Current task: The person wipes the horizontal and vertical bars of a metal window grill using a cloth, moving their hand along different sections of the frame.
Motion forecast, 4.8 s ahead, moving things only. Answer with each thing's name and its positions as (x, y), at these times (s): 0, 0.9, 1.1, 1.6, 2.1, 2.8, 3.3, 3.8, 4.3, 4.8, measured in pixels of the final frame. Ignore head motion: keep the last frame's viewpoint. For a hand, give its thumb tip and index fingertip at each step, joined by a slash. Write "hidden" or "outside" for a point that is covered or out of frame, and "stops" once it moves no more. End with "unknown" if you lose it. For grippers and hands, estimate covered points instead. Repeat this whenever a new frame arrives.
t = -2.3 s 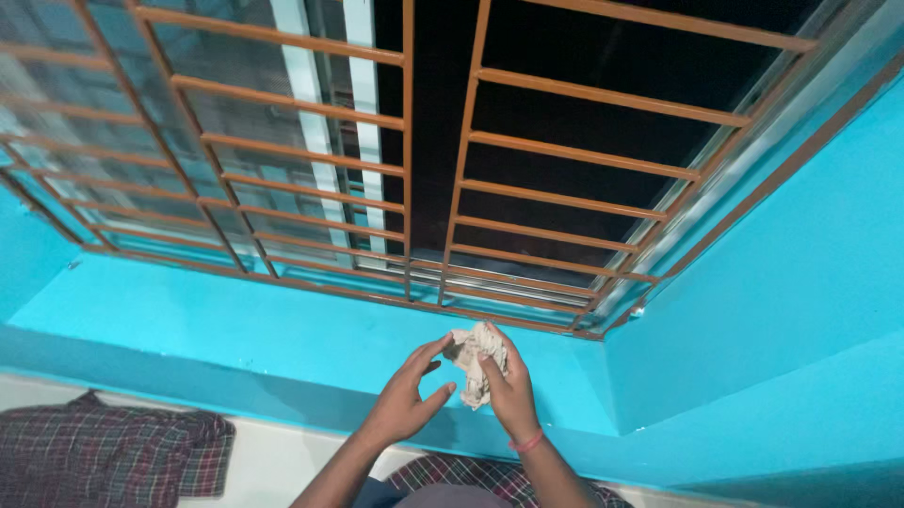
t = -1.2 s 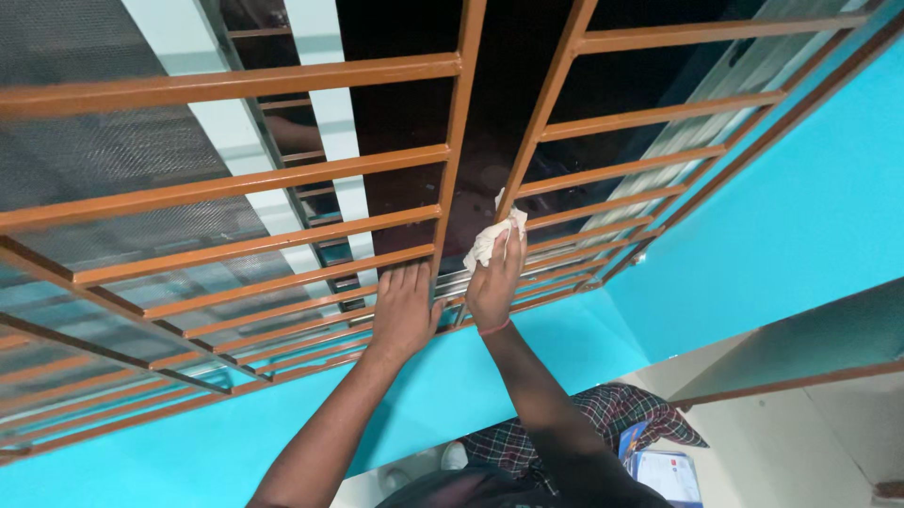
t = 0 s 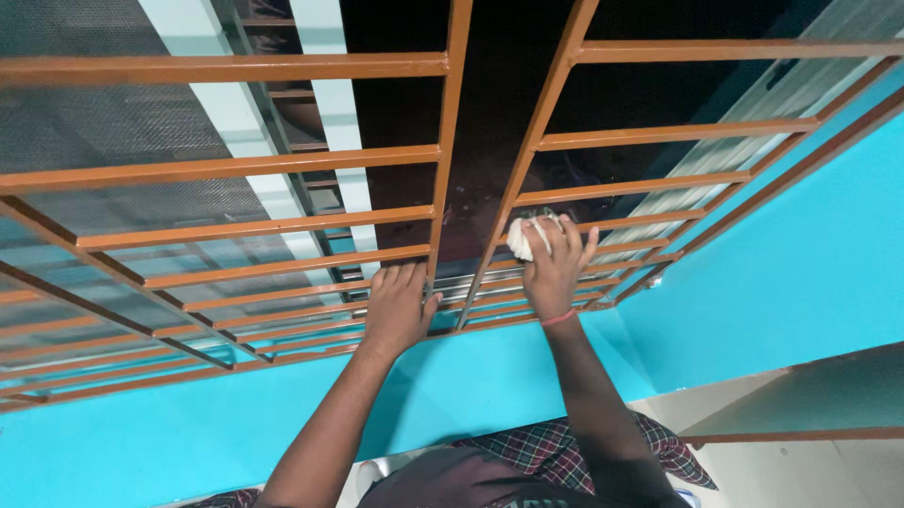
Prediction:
crumpled off-white cloth: (528, 236) (544, 224) (623, 218) (522, 231) (639, 217) (583, 239) (553, 253) (678, 157) (699, 160) (767, 120)
left hand: (439, 296)/(422, 264) (427, 287)/(407, 274) (420, 284)/(397, 264) (474, 260)/(435, 220) (395, 240)/(397, 232) (399, 241)/(400, 233) (397, 235)/(395, 229) (435, 233)/(434, 228) (476, 233)/(478, 233) (483, 228)/(486, 227)
right hand: (539, 255)/(525, 227) (554, 251)/(544, 215) (610, 245)/(617, 204) (526, 256)/(519, 228) (640, 226)/(659, 210) (600, 242)/(600, 249) (572, 251)/(576, 238) (681, 160)/(694, 142) (663, 174)/(677, 142) (783, 116)/(804, 87)

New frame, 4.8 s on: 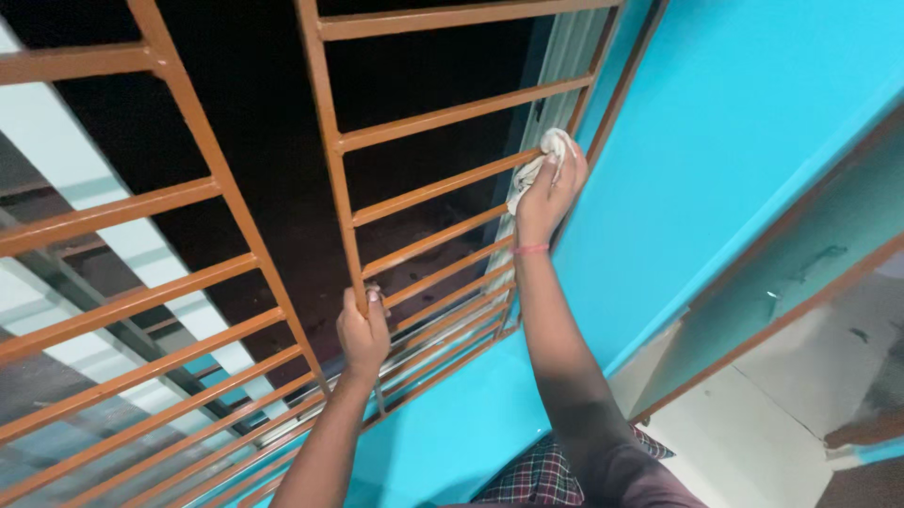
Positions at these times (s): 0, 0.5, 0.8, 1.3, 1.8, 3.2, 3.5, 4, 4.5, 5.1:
crumpled off-white cloth: (545, 161) (371, 259) (394, 263) (400, 241) (434, 180) (563, 138) (536, 143) (588, 108) (494, 112) (395, 243)
left hand: (372, 294)/(375, 293) (396, 298)/(383, 276) (395, 312)/(392, 298) (386, 309)/(390, 292) (385, 309)/(383, 296) (385, 309)/(384, 299) (385, 310)/(375, 289) (382, 310)/(375, 291) (389, 311)/(385, 298) (404, 314)/(402, 307)
right hand: (552, 156)/(557, 136) (346, 288)/(325, 268) (397, 287)/(376, 258) (408, 264)/(409, 232) (452, 203)/(439, 164) (562, 155)/(579, 118) (544, 171)/(544, 130) (589, 134)/(601, 98) (499, 134)/(492, 94) (391, 271)/(380, 237)

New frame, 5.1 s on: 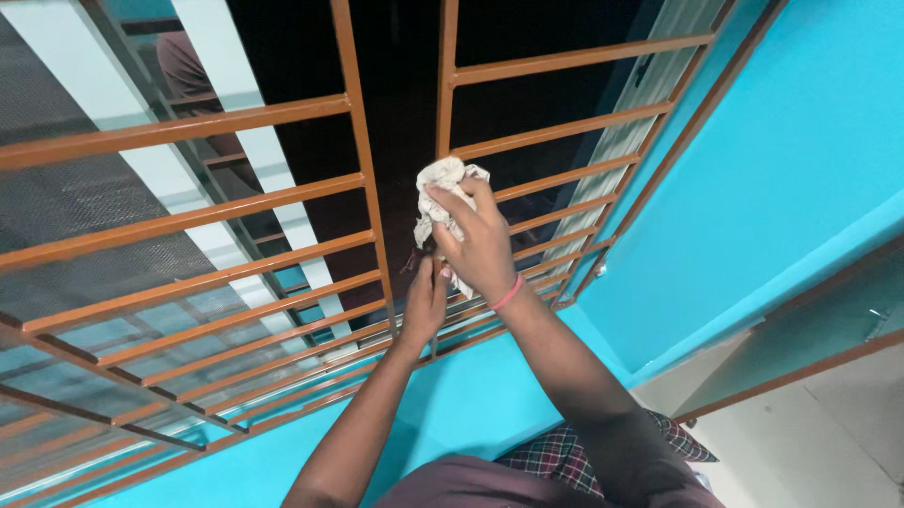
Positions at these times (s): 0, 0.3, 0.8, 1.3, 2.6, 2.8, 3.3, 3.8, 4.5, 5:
crumpled off-white cloth: (446, 193) (443, 235) (471, 261) (496, 298) (483, 237) (468, 172) (198, 337) outside outside outside
left hand: (446, 268)/(443, 261) (445, 281)/(442, 258) (462, 301)/(459, 272) (494, 318)/(486, 295) (367, 367)/(365, 355) (329, 365)/(326, 351) (227, 380)/(172, 347) (6, 352)/outside outside outside
right hand: (440, 223)/(431, 187) (442, 248)/(443, 207) (473, 264)/(482, 238) (493, 306)/(500, 286) (487, 221)/(501, 197) (466, 169)/(487, 136) (202, 347)/(192, 290) (161, 309)/(154, 279) (195, 276)/(211, 276) outside

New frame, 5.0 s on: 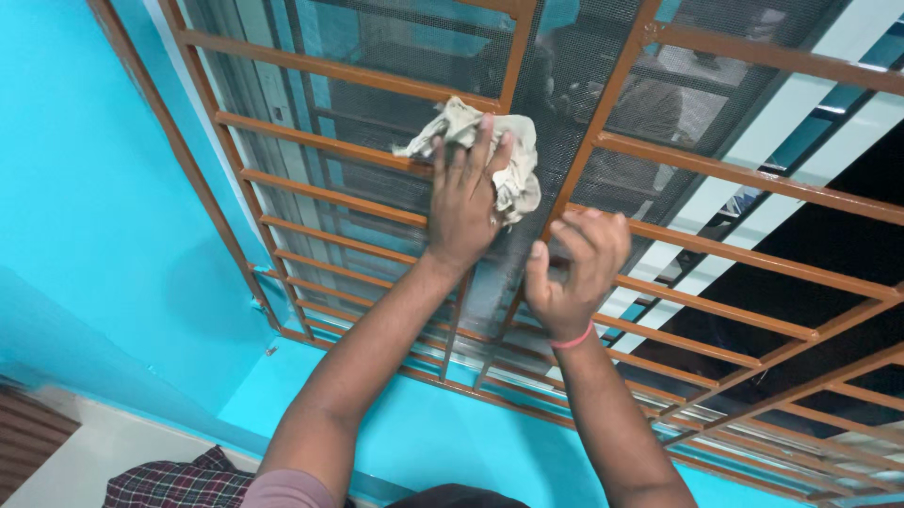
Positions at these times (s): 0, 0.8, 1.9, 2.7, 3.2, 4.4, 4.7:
crumpled off-white cloth: (487, 155) (483, 166) (467, 251) (441, 229) (474, 241) (283, 194) (280, 198)
left hand: (515, 192)/(505, 140) (488, 205)/(492, 170) (471, 278)/(485, 248) (451, 250)/(441, 233) (485, 236)/(471, 203) (288, 203)/(280, 170) (286, 198)/(272, 168)
right hand: (539, 243)/(556, 228) (554, 188)/(591, 166) (562, 200)/(602, 176) (567, 208)/(606, 188) (563, 211)/(605, 186) (445, 188)/(479, 176) (459, 191)/(490, 177)

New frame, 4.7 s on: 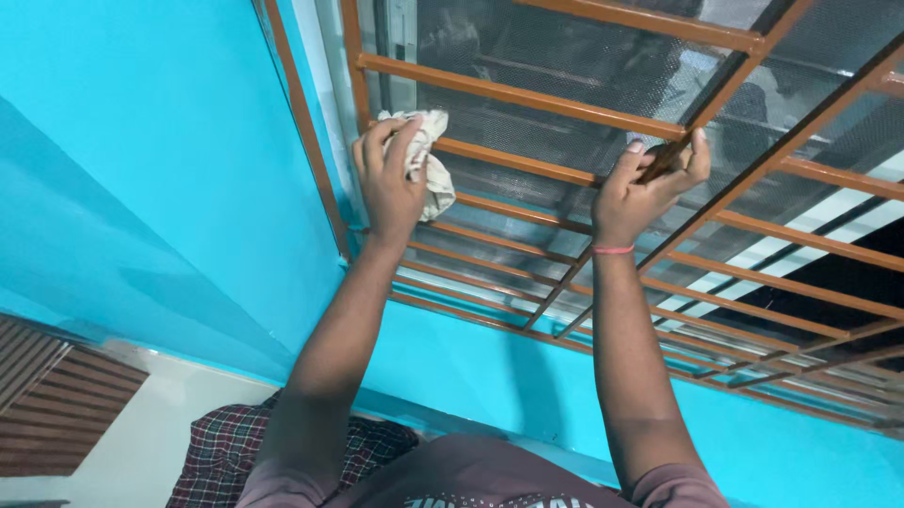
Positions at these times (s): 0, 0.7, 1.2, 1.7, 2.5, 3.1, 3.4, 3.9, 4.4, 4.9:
crumpled off-white cloth: (421, 158) (436, 102) (541, 119) (686, 163) (764, 140) (691, 85) (725, 92) (516, 45) (469, 56) (425, 55)
left hand: (422, 157)/(420, 122) (426, 115)/(435, 76) (533, 105)/(551, 75) (710, 194)/(729, 168) (768, 134)/(805, 95) (710, 91)/(702, 24) (739, 66)/(785, 21) (500, 22)/outside (459, 34)/outside (413, 25)/outside
right hand: (642, 148)/(700, 132) (642, 153)/(696, 138) (649, 163)/(698, 145) (664, 181)/(697, 161) (686, 197)/(691, 152) (691, 175)/(682, 157) (677, 176)/(671, 161) (673, 179)/(669, 164) (666, 178)/(671, 164) (658, 178)/(668, 164)

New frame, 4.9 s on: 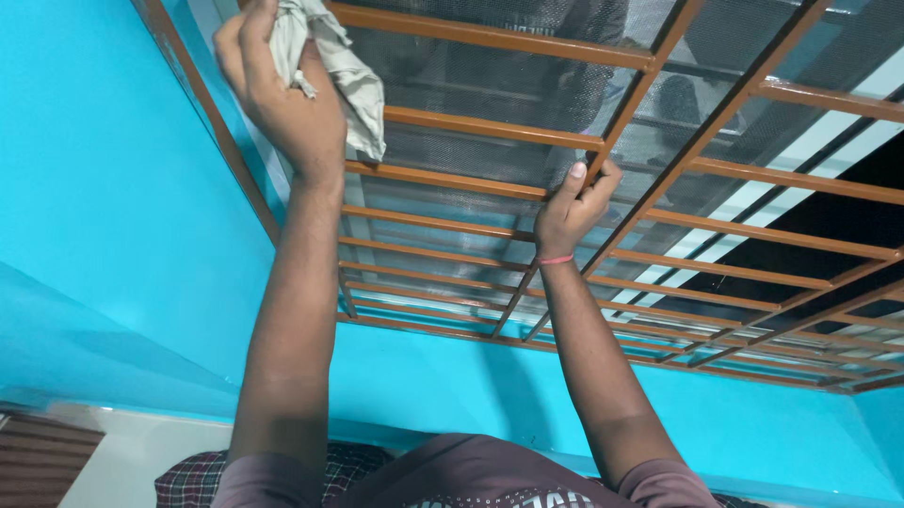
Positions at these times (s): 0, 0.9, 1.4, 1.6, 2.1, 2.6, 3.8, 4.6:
crumpled off-white cloth: (328, 68) (557, 78) (628, 160) (552, 147) (576, 132) (348, 108) (336, 125) (552, 182)
left hand: (313, 39)/outside (557, 37)/outside (641, 168)/(651, 151) (544, 147)/(558, 140) (583, 145)/(604, 105) (332, 113)/(328, 67) (308, 115)/(300, 101) (553, 175)/(544, 158)
right hand: (579, 168)/(588, 155) (582, 160)/(594, 152) (556, 170)/(595, 147) (576, 162)/(594, 143) (574, 159)/(591, 144) (581, 162)/(597, 146) (564, 164)/(588, 150) (588, 185)/(572, 160)

